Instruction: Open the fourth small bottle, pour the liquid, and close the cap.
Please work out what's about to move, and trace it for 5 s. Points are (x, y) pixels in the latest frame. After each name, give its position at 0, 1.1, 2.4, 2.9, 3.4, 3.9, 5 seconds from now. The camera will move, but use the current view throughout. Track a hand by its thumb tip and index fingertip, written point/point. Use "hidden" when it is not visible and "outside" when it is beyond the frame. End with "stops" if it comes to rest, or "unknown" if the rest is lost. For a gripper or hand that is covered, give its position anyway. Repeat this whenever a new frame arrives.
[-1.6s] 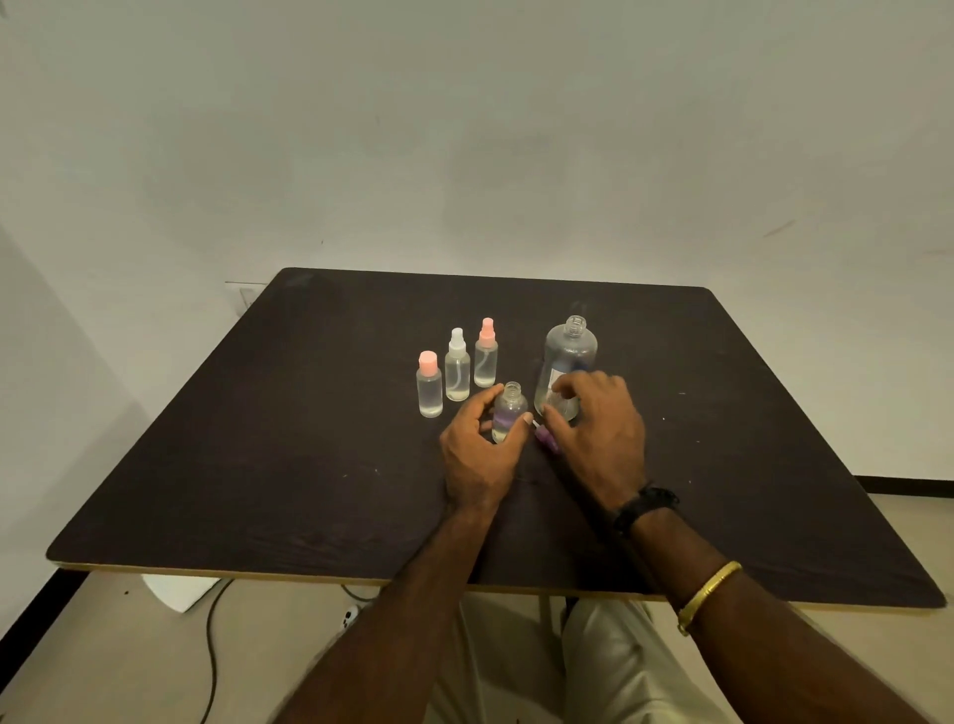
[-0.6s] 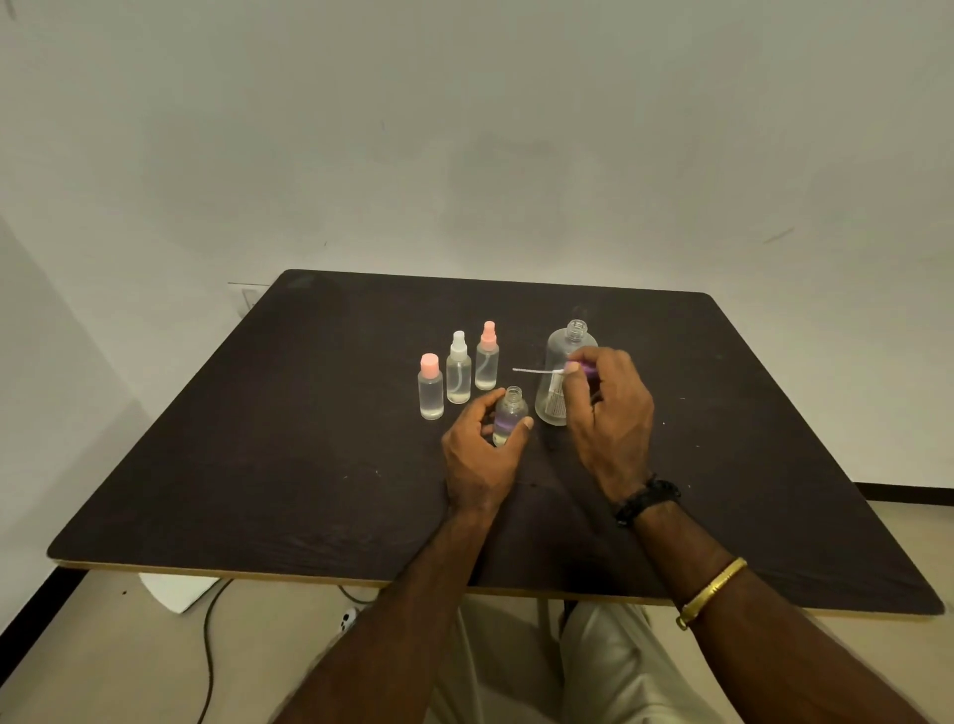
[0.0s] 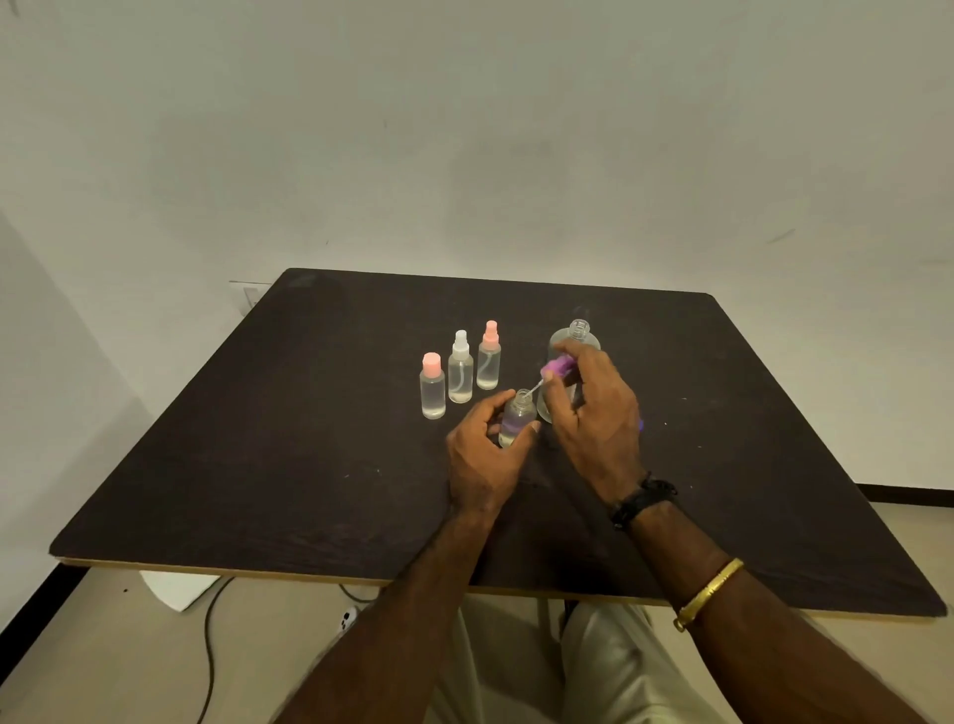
small clear bottle with purple label: (516, 419) (514, 428) (513, 420) (511, 422) (506, 418) (462, 402) (404, 409)
purple spray cap: (559, 367) (535, 388) (525, 384) (523, 388) (516, 383) (466, 365) (402, 376)
left hand: (534, 424)/(505, 392) (528, 425)/(512, 393) (524, 419)/(507, 390) (522, 420)/(507, 390) (520, 412)/(498, 387) (479, 398)/(451, 373) (424, 412)/(393, 386)
right hand: (552, 375)/(559, 346) (519, 397)/(537, 376) (520, 395)/(527, 360) (518, 400)/(524, 377) (516, 400)/(524, 371) (497, 387)/(504, 369) (447, 407)/(456, 378)

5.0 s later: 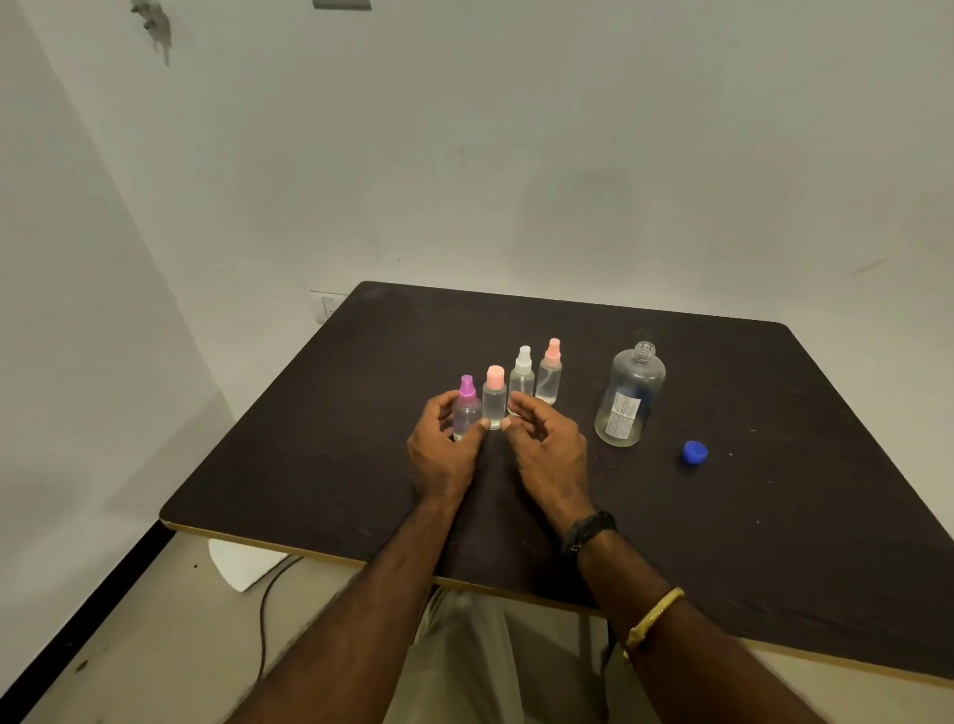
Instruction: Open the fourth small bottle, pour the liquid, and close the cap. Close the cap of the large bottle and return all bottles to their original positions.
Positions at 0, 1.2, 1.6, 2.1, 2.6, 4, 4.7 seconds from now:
large clear bottle: (629, 397) (629, 397) (629, 397) (629, 397) (634, 379) (638, 385) (663, 383)
blue screw cap: (695, 452) (695, 452) (695, 452) (697, 410) (660, 339) (644, 348) (675, 337)
left hand: (485, 422)/(457, 396) (624, 422)/(583, 382) (648, 433)/(584, 379) (643, 421)/(587, 368) (648, 383)/(619, 340) (631, 396)/(612, 347) (659, 418)/(625, 377)
right hand: (509, 419)/(518, 392) (635, 426)/(645, 410) (673, 451)/(708, 423) (681, 408)/(690, 390) (652, 347)/(662, 326) (623, 381)/(679, 345) (658, 400)/(684, 382)

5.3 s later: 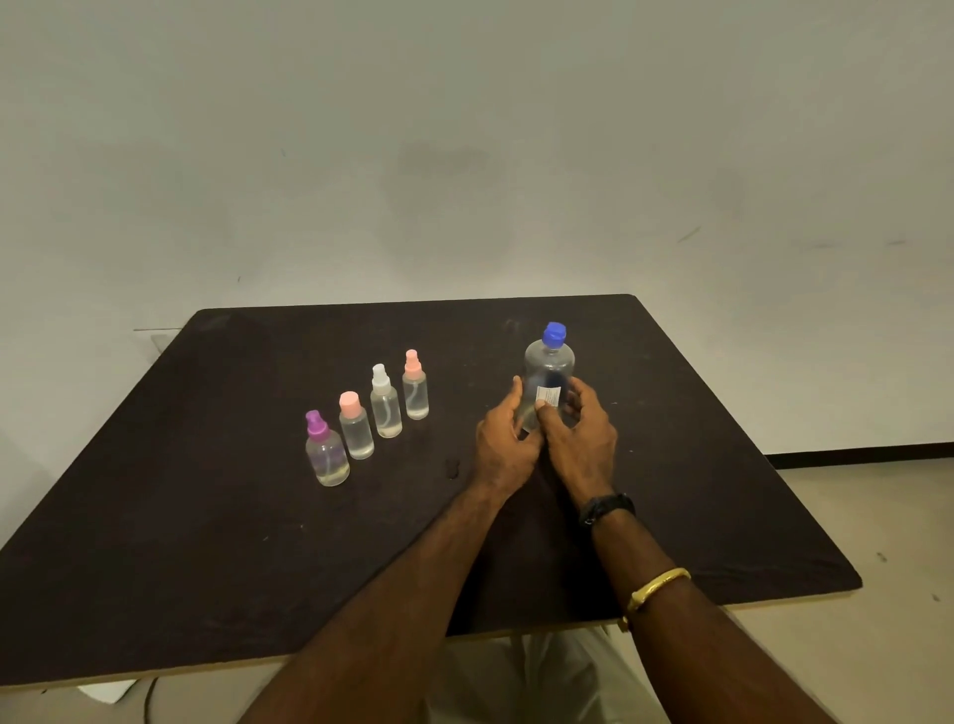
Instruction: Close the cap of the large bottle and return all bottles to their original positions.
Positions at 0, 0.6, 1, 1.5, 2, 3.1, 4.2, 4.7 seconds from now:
small clear bottle with purple label: (328, 458) (328, 458) (328, 458) (328, 458) (331, 445) (320, 404) (330, 296) (333, 294)
purple spray cap: (316, 424) (316, 424) (316, 424) (316, 424) (325, 420) (314, 379) (326, 276) (328, 272)
small bottle with wide pink cap: (356, 427) (356, 427) (356, 427) (356, 427) (354, 423) (347, 390) (349, 289) (351, 287)
small bottle with white spray top: (385, 405) (385, 405) (385, 405) (385, 405) (385, 405) (363, 380) (363, 286) (365, 284)
small bottle with pink spray top: (414, 388) (414, 388) (414, 388) (414, 388) (413, 384) (401, 386) (388, 294) (387, 289)
left hand: (542, 421)/(511, 378) (497, 391)/(486, 367) (424, 379)/(417, 362) (374, 422)/(268, 394) (373, 443)/(316, 412) (362, 405)/(343, 386) (360, 299)/(345, 291) (362, 299)/(343, 286)
right hand: (542, 401)/(567, 377) (525, 379)/(546, 371) (443, 365)/(461, 346) (384, 394)/(410, 354) (383, 418)/(420, 351) (375, 403)/(377, 374) (365, 305)/(373, 290) (366, 301)/(379, 281)

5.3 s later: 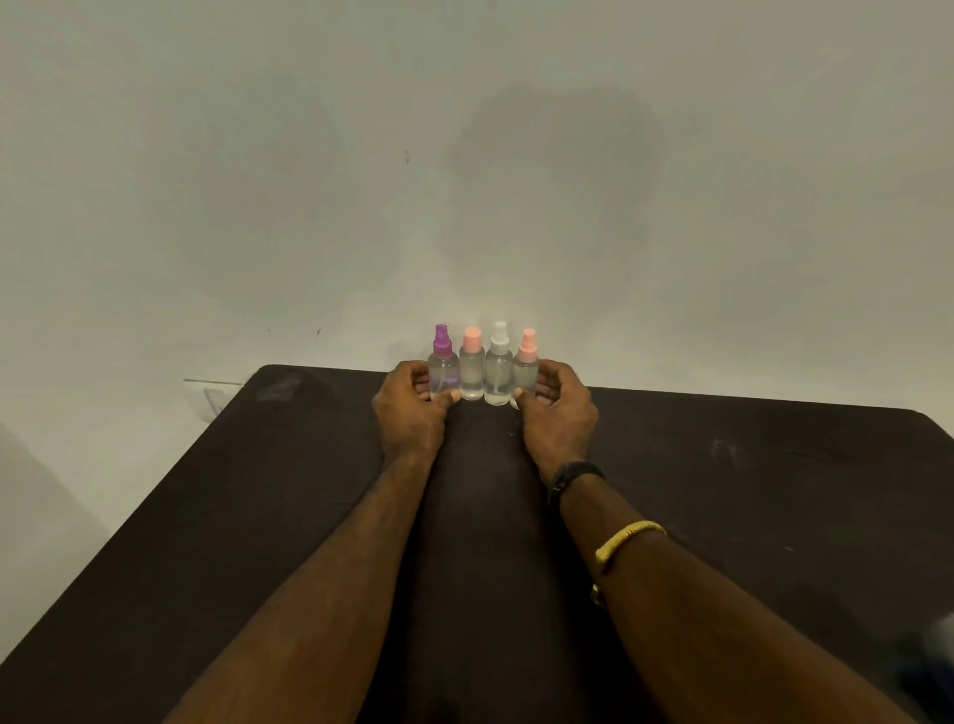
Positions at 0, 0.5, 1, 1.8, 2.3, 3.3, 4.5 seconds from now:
large clear bottle: (933, 666) (933, 666) (933, 666) (933, 666) (933, 666) (938, 703) (864, 418)
blue screw cap: outside outside outside outside outside outside (903, 341)
left hand: (462, 392)/(436, 370) (462, 390)/(416, 364) (474, 432)/(415, 407) (537, 577)/(467, 466) (708, 690)/(577, 513) (935, 702)/(916, 673) (828, 426)/(821, 398)
right hand: (519, 387)/(535, 363) (505, 391)/(540, 359) (498, 443)/(545, 403) (570, 583)/(641, 456) (748, 695)/(880, 525) outside (917, 426)/(922, 405)

